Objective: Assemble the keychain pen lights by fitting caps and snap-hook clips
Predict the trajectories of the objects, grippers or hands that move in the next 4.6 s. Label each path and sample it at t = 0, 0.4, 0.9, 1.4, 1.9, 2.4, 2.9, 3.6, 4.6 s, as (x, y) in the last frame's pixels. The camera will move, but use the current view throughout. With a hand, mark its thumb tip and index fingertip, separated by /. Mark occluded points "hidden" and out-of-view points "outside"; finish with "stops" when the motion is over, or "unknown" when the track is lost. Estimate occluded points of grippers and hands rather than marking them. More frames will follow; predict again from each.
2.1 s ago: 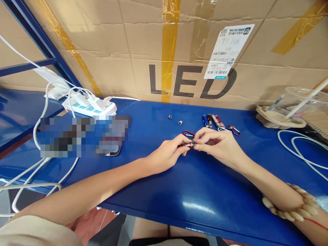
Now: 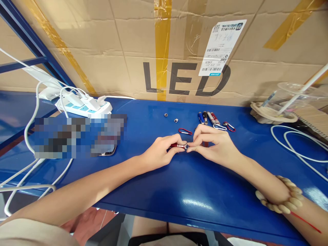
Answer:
red pen light with silver cap: (179, 146) (178, 144) (178, 142) (173, 134) (174, 135) (179, 139) (180, 139) (180, 142) (181, 146)
left hand: (183, 147)/(181, 150) (181, 145)/(182, 148) (183, 143)/(188, 143) (178, 133)/(180, 133) (180, 135)/(182, 135) (185, 142)/(188, 138) (184, 142)/(190, 137) (183, 144)/(191, 140) (184, 148)/(186, 149)
right hand: (187, 145)/(189, 150) (182, 146)/(191, 151) (182, 143)/(190, 147) (189, 135)/(185, 132) (188, 136)/(183, 131) (188, 135)/(186, 136) (189, 137)/(188, 139) (187, 143)/(191, 148) (187, 145)/(191, 152)

